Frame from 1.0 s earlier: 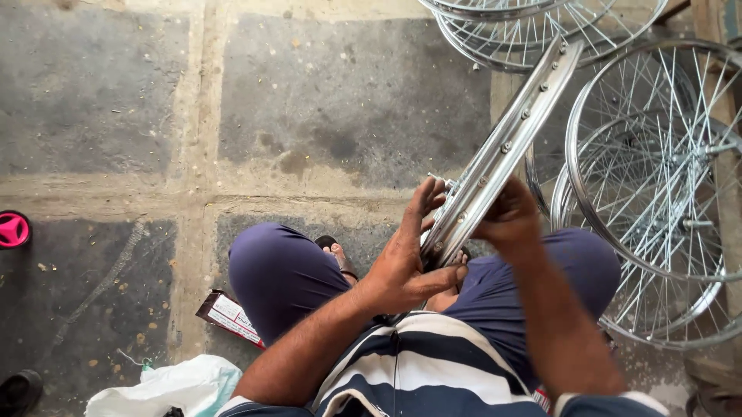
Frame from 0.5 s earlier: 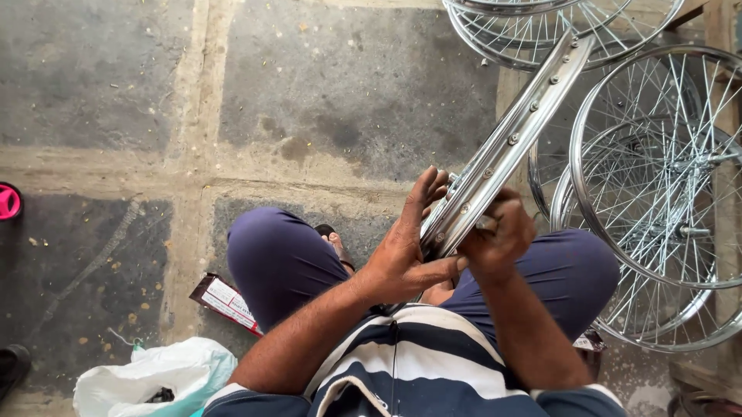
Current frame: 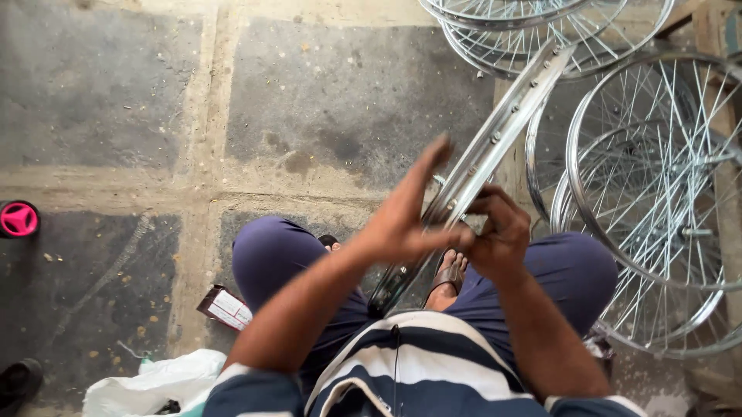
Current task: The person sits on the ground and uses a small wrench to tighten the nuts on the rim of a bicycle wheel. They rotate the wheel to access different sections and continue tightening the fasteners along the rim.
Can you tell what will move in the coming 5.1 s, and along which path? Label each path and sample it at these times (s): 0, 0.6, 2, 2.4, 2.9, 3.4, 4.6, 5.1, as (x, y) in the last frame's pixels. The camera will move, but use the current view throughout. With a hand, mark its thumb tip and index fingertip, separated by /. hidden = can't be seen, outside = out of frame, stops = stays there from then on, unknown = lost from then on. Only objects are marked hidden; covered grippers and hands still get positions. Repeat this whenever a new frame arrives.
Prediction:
chrome spoked bicycle wheel: (478, 168) (489, 155) (495, 147) (499, 155) (496, 145) (496, 147) (488, 160) (483, 158)
left hand: (470, 242)/(442, 133) (438, 258)/(438, 171) (450, 267)/(426, 171) (454, 267)/(424, 170) (450, 262)/(419, 165) (450, 264)/(416, 167) (441, 256)/(419, 166) (446, 261)/(413, 167)
right hand: (446, 220)/(459, 208) (473, 195)/(465, 188) (444, 212)/(449, 187) (455, 205)/(460, 181) (459, 210)/(464, 179) (460, 204)/(483, 180) (450, 217)/(456, 197) (434, 216)/(445, 191)

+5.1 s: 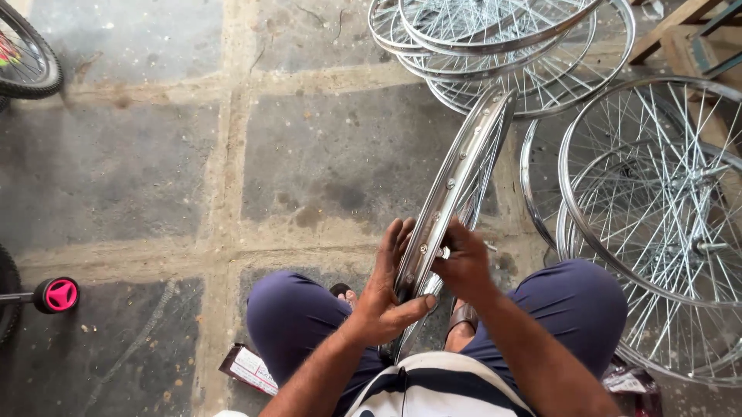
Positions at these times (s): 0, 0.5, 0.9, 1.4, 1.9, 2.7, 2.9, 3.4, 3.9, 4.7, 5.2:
chrome spoked bicycle wheel: (454, 203) (446, 191) (452, 192) (459, 191) (459, 194) (460, 194) (463, 192) (456, 207) (451, 201) (446, 215) (438, 212)
left hand: (431, 299)/(393, 220) (431, 291)/(393, 212) (433, 300)/(396, 216) (438, 298)/(399, 217) (436, 302)/(401, 219) (439, 300)/(401, 218) (441, 302)/(401, 218) (442, 292)/(408, 206) (417, 289)/(397, 214) (423, 305)/(387, 228) (419, 303)/(384, 227)
right hand: (425, 258)/(430, 235) (441, 250)/(442, 235) (439, 256)/(442, 234) (442, 258)/(444, 227) (447, 255)/(450, 235) (441, 253)/(454, 225) (445, 261)/(446, 223) (440, 256)/(446, 241) (430, 258)/(430, 243) (417, 272)/(418, 254) (409, 271)/(410, 242)

